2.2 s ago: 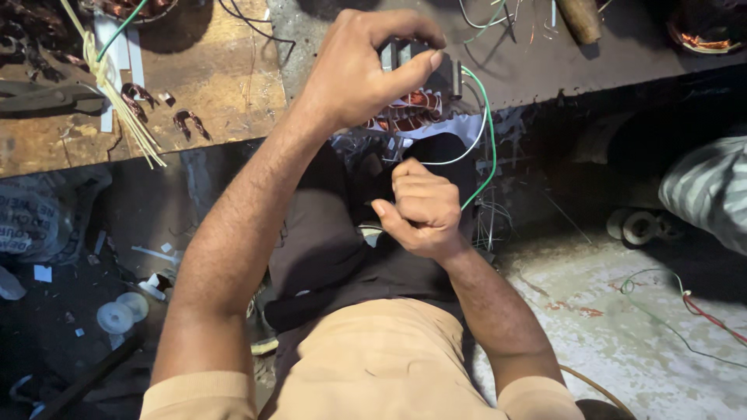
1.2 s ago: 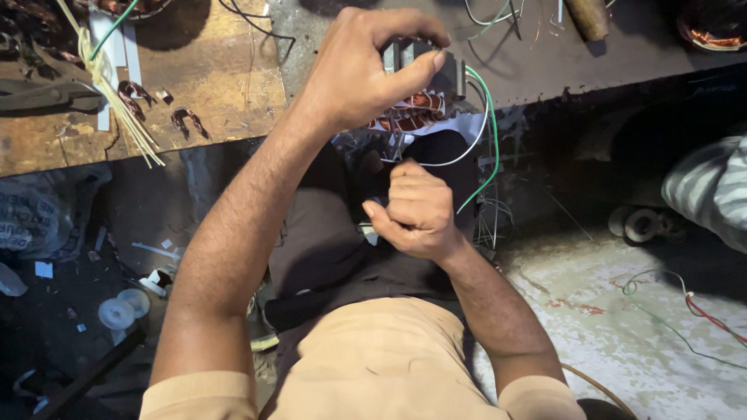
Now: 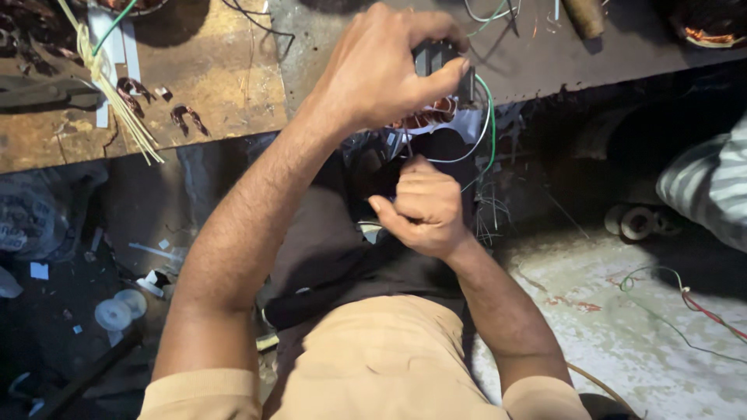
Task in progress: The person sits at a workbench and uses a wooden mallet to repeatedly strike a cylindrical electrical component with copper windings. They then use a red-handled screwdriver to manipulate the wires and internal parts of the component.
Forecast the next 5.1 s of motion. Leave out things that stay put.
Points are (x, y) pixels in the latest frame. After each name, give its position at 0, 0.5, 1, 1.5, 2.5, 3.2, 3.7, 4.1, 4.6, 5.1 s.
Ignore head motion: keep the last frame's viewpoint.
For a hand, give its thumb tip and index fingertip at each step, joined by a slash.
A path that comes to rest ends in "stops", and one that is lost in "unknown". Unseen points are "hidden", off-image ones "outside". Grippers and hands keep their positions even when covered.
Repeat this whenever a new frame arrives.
red-handled screwdriver: (412, 157) (412, 159) (407, 136) (404, 209) (417, 138) (429, 151) (427, 146) (416, 141) (403, 134) (410, 148)
left hand: (461, 68)/(454, 44) (459, 68)/(453, 42) (461, 61)/(452, 33) (461, 61)/(455, 34) (481, 68)/(469, 40) (488, 68)/(473, 46) (489, 74)/(476, 49) (492, 63)/(475, 37) (486, 97)/(456, 56) (487, 91)/(452, 56)
right hand: (372, 197)/(410, 220) (377, 197)/(415, 219) (364, 155)/(397, 184) (368, 251)/(417, 266) (368, 165)/(408, 191) (389, 193)/(429, 215) (378, 189)/(420, 209) (368, 145)/(395, 165) (356, 190)/(392, 204) (386, 188)/(421, 209)

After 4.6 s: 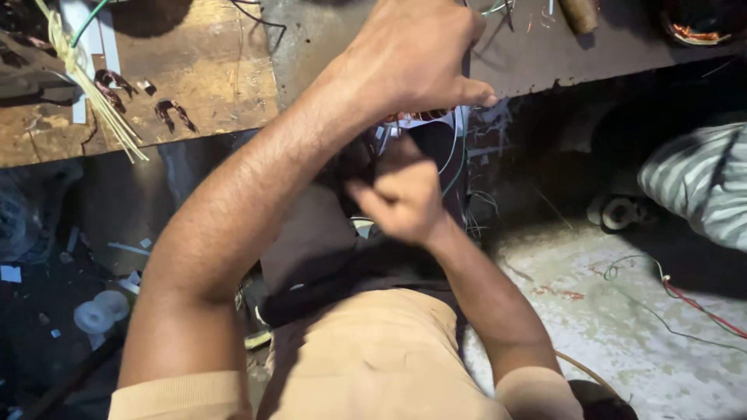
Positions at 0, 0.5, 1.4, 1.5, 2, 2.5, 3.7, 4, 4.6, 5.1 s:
motor stator with copper windings: (426, 77) (420, 77) (424, 79) (425, 78) (425, 79) (426, 80) (429, 77) (431, 74) (417, 81) (415, 59)
red-handled screwdriver: (400, 133) (407, 148) (408, 143) (407, 140) (405, 128) (406, 125) (413, 125) (428, 147) (457, 194) (371, 198)
left hand: (483, 96)/(452, 55) (484, 90)/(449, 55) (467, 82)/(441, 65) (468, 83)/(443, 63) (471, 81)/(451, 56) (471, 82)/(445, 60) (477, 80)/(467, 45) (473, 76)/(460, 43) (436, 68)/(446, 36) outside
right hand: (353, 190)/(390, 204) (384, 188)/(419, 209) (370, 193)/(409, 209) (368, 180)/(397, 199) (359, 152)/(391, 176) (357, 166)/(390, 190) (363, 165)/(390, 184) (361, 148)/(393, 169) (420, 239)/(446, 251) (434, 196)/(422, 228)

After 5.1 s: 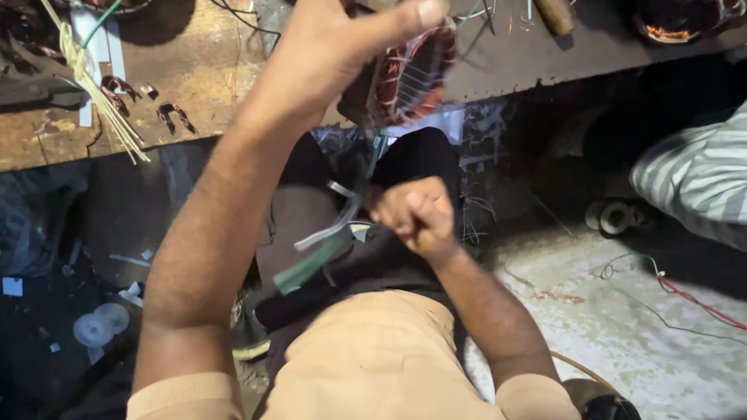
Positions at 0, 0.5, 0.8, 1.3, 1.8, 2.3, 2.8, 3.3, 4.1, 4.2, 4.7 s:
motor stator with copper windings: (399, 70) (374, 75) (381, 79) (381, 78) (385, 78) (390, 79) (391, 82) (392, 81) (394, 81) (397, 81) (396, 87)
red-handled screwdriver: (364, 202) (418, 185) (387, 149) (384, 149) (386, 153) (387, 157) (384, 154) (388, 158) (381, 133) (384, 137) (397, 158)
left hand: (414, 17)/(408, 13) (408, 41)/(390, 29) (405, 51)/(396, 34) (400, 57)/(398, 35) (408, 59)/(403, 39) (419, 67)/(409, 46) (422, 70)/(410, 50) (424, 72)/(414, 52) (431, 71)/(418, 47) (433, 72)/(421, 47) (434, 83)/(426, 57)
right hand: (423, 197)/(415, 229) (406, 249)/(434, 253) (372, 198)/(406, 211) (358, 195)/(399, 209) (328, 164)/(373, 185) (356, 198)/(396, 216) (347, 202)/(390, 217) (361, 202)/(403, 217) (339, 175)/(380, 194) (333, 168)/(376, 187) (362, 200)/(403, 219)

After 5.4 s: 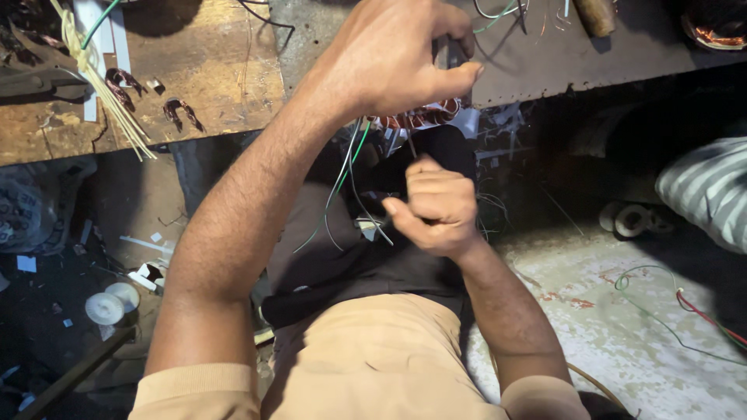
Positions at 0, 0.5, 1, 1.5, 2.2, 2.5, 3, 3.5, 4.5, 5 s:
red-handled screwdriver: (416, 156) (416, 166) (417, 175) (423, 159) (423, 157) (423, 156) (423, 154) (420, 153) (435, 175) (443, 186)
left hand: (469, 76)/(460, 47) (472, 75)/(462, 46) (473, 81)/(461, 52) (477, 87)/(463, 58) (488, 87)/(473, 57) (491, 92)/(469, 59) (488, 84)/(460, 63) (484, 89)/(455, 69) (480, 83)/(458, 55) (499, 49)/(463, 22)
right hand: (384, 199)/(425, 222) (369, 166)/(406, 195) (373, 214)/(418, 237) (388, 202)/(429, 224) (367, 159)/(399, 183) (362, 167)/(396, 192) (397, 193)/(432, 218) (382, 198)/(419, 221) (368, 155)/(401, 176) (401, 212)/(425, 231)

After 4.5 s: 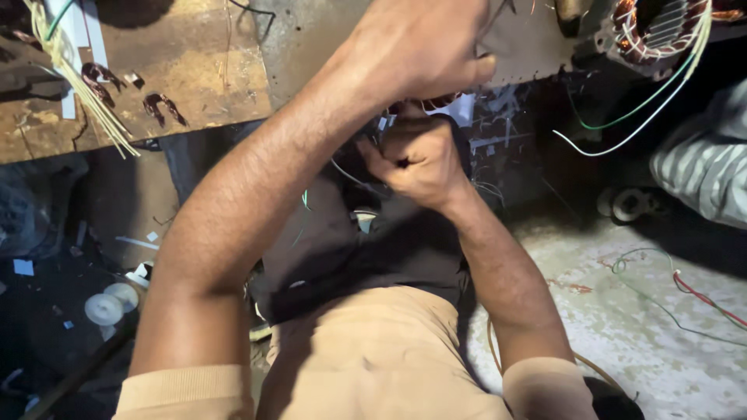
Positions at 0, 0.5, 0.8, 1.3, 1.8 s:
motor stator with copper windings: (430, 65) (415, 63) (420, 46) (425, 52) (545, 215)
left hand: (477, 71)/(454, 43) (496, 35)/(457, 7) (477, 48)/outside (448, 89)/outside (515, 209)/(524, 169)
right hand: (363, 150)/(397, 172) (399, 209)/(424, 227) (381, 156)/(389, 140) (409, 223)/(401, 214) (586, 193)/(572, 199)

